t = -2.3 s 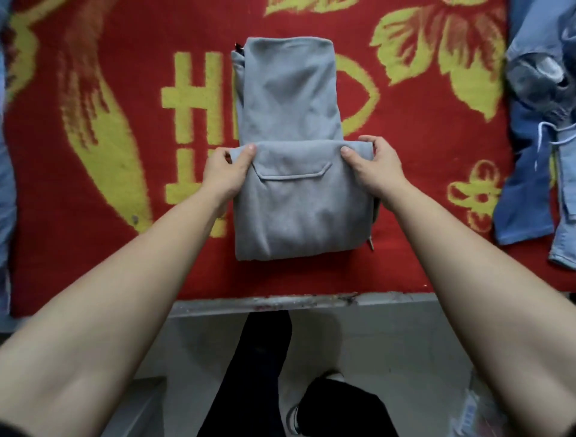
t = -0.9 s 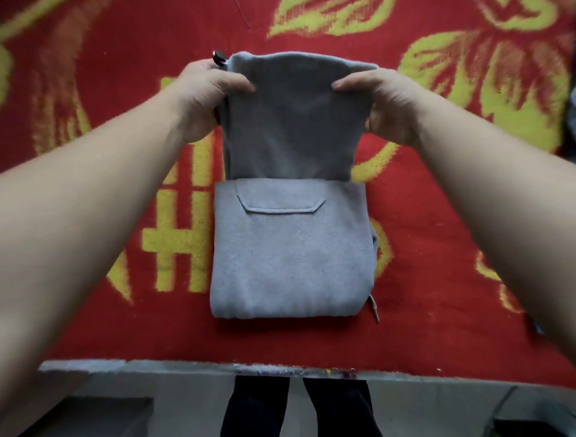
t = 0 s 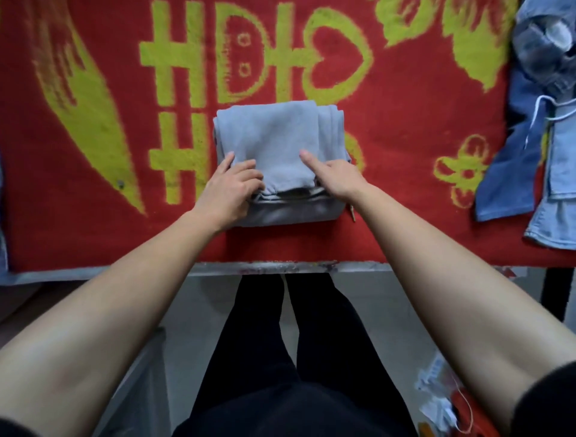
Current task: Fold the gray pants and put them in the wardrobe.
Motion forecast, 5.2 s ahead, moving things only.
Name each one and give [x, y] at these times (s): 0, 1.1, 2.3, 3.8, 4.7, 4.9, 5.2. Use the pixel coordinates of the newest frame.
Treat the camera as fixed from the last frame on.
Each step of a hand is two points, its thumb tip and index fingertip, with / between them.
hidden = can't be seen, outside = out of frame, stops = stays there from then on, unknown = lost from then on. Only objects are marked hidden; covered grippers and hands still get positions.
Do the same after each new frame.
gray pants: [281, 162] [283, 181] hidden hidden hidden hidden hidden
left hand: [242, 198]/[257, 190] [256, 177]/[243, 154] unknown
right hand: [303, 159]/[318, 189] [304, 174]/[309, 148] unknown

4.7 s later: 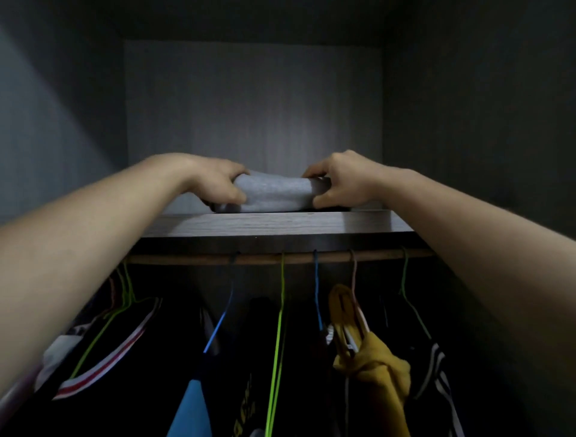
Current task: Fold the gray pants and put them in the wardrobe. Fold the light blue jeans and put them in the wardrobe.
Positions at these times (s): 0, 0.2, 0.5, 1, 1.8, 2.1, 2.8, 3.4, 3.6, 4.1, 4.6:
gray pants: [277, 193] [319, 192] [353, 193] [357, 194] [329, 203] hidden hidden hidden hidden hidden hidden
left hand: [240, 200]/[251, 183] [284, 199]/[291, 183] [323, 197]/[330, 177] [313, 197]/[318, 186] [536, 377]/[484, 296] unknown
right hand: [313, 201]/[300, 183] [352, 202]/[343, 181] [384, 202]/[378, 189] [398, 199]/[386, 186] outside unknown

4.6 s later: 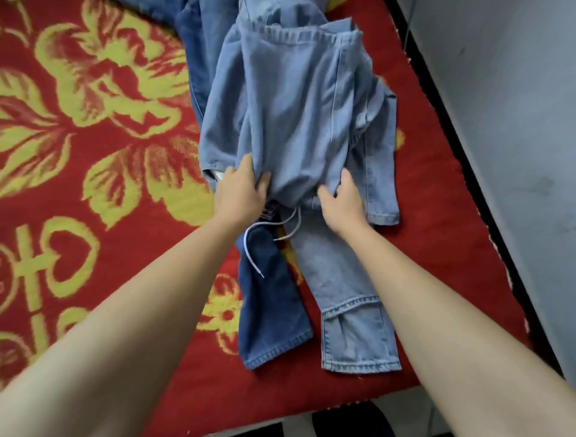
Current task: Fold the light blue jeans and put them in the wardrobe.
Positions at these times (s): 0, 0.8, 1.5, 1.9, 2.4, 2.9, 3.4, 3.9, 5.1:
light blue cargo jeans with white drawstring: [295, 122] [269, 216] [250, 210] [250, 209] [251, 209] [256, 197] [229, 204] [222, 207] hidden
left hand: [265, 175]/[252, 169] [187, 329]/[178, 336] [114, 253]/[93, 235] [234, 298]/[242, 272] [180, 281]/[193, 279] [265, 231]/[262, 233] [177, 260]/[166, 260] [213, 300]/[201, 271] unknown
right hand: [318, 185]/[335, 171] [292, 284]/[329, 260] [300, 224]/[310, 213] [291, 259]/[303, 252] [338, 207]/[343, 206] [312, 266]/[321, 259] [254, 202]/[265, 202] [248, 205]/[264, 213] unknown

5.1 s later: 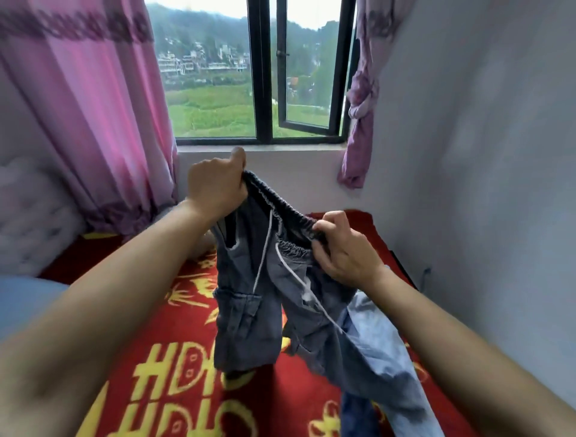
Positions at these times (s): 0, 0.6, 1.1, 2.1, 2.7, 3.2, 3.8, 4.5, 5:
light blue cargo jeans with white drawstring: [288, 297] [297, 384] [261, 377] [144, 433] [186, 209] [181, 279] [209, 430] outside outside
left hand: [233, 177]/[233, 165] [205, 301]/[156, 256] [110, 215]/[80, 195] [96, 324]/[84, 325] [84, 84]/[92, 72] [117, 251]/[124, 243] outside outside outside
right hand: [312, 244]/[314, 225] [387, 235]/[367, 211] [413, 176]/[387, 138] [233, 307]/[240, 301] [251, 78]/[256, 74] [263, 236]/[260, 224] outside outside outside

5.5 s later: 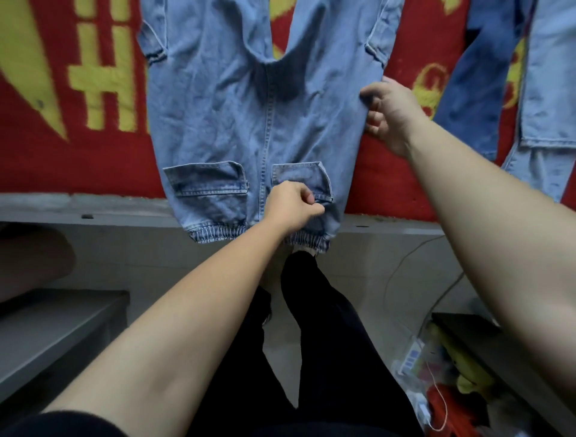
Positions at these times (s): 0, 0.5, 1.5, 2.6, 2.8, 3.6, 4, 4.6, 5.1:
light blue cargo jeans with white drawstring: [265, 86] [204, 96] [210, 98] outside outside outside outside outside outside
left hand: [318, 207]/[311, 208] [180, 191]/[180, 190] [184, 197]/[179, 195] outside outside outside outside outside outside
right hand: [361, 97]/[358, 87] [184, 44]/[185, 24] [239, 176]/[244, 155] outside outside outside outside outside outside

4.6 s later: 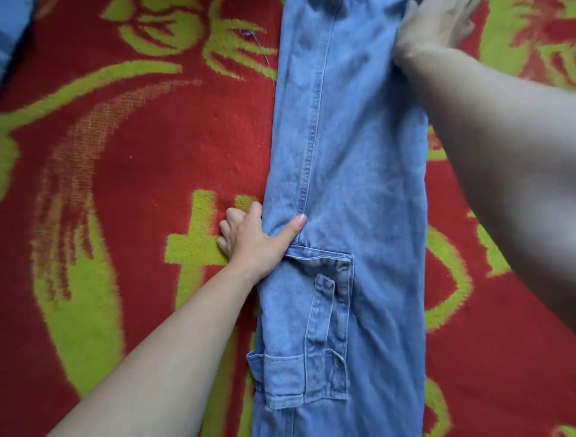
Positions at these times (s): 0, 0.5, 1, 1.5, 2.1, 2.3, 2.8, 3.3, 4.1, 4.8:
light blue cargo jeans with white drawstring: [347, 243] [341, 281] [343, 361] outside outside outside outside outside outside outside
left hand: [304, 220]/[265, 226] [292, 206]/[268, 215] [250, 417]/[244, 416] outside outside outside outside outside outside outside
right hand: outside [369, 173]/[409, 129] outside outside outside outside outside outside outside outside

